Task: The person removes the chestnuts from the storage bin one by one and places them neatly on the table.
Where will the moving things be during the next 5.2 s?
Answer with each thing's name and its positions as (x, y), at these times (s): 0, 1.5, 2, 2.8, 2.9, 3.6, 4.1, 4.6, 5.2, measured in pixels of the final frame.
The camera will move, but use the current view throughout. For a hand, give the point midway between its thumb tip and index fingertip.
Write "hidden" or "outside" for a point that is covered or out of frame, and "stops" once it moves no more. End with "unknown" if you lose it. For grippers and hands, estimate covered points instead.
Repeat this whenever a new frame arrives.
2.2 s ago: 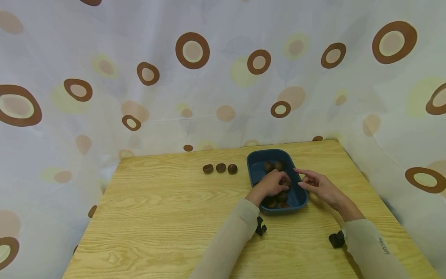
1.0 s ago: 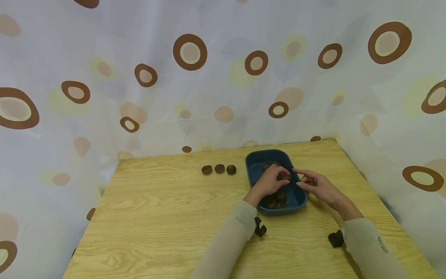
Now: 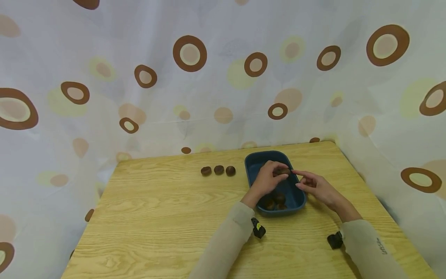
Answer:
brown chestnut: (283, 171) (266, 164) (238, 159) (206, 158) (203, 159) (194, 166) (194, 169) stops
left hand: (290, 170) (275, 163) (248, 157) (213, 156) (211, 156) (201, 163) (202, 167) stops

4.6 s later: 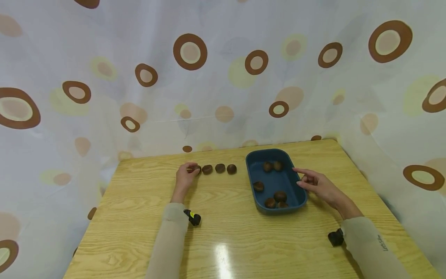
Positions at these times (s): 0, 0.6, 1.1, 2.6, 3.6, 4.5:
left hand: (205, 166) (205, 166) (204, 167) (247, 152) (283, 161) (286, 173)

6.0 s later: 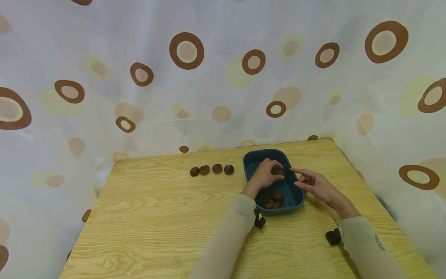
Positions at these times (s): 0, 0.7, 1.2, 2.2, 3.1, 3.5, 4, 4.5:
brown chestnut: (278, 171) (277, 163) (274, 160) (238, 156) (190, 162) (183, 166) (182, 171) (183, 171)
left hand: (286, 171) (285, 162) (280, 158) (246, 155) (199, 160) (191, 164) (191, 168) (192, 169)

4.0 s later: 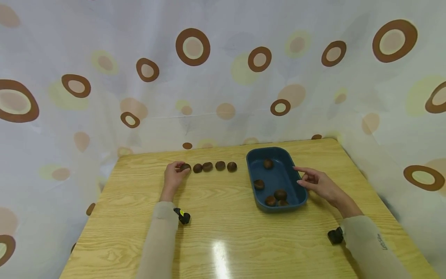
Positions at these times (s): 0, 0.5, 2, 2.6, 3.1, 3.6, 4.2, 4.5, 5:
left hand: (194, 165) (195, 166) (196, 160) (229, 154) (269, 153) (276, 154) (280, 166) (280, 169) (284, 167)

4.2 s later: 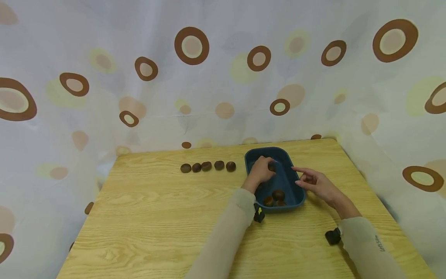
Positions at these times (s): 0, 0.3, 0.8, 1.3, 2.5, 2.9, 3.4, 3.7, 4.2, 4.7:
blue plastic storage bin: (275, 179) (275, 179) (275, 179) (275, 179) (278, 180) (277, 181) (278, 181) (279, 182) (284, 182) (283, 179)
brown chestnut: (271, 166) (273, 168) (275, 166) (274, 159) (231, 167) (230, 174) stops
brown chestnut: (258, 184) (258, 184) (258, 184) (258, 184) (260, 183) (260, 181) (261, 180) (262, 180) (269, 177) (269, 172)
left hand: (279, 165) (279, 169) (283, 167) (283, 158) (240, 166) (238, 172) stops
right hand: (297, 173) (297, 173) (296, 173) (297, 172) (300, 171) (300, 177) (304, 156) (304, 157) (314, 167) (314, 167)

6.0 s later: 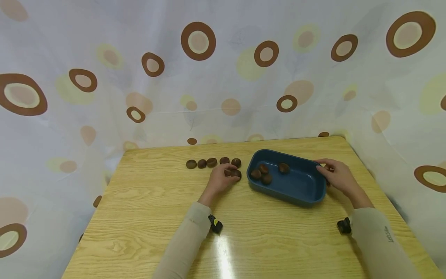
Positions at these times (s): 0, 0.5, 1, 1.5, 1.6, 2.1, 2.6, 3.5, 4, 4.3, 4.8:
brown chestnut: (284, 168) (292, 162) (293, 166) (292, 168) (293, 171) (293, 176) (292, 176) (294, 182) (291, 180) (292, 178) (293, 171)
left hand: (242, 172) (242, 171) (244, 165) (274, 161) (282, 162) (294, 165) (295, 170) (297, 180) (297, 180) (298, 177) (298, 170)
right hand: (316, 163) (319, 164) (315, 167) (309, 165) (307, 167) stops

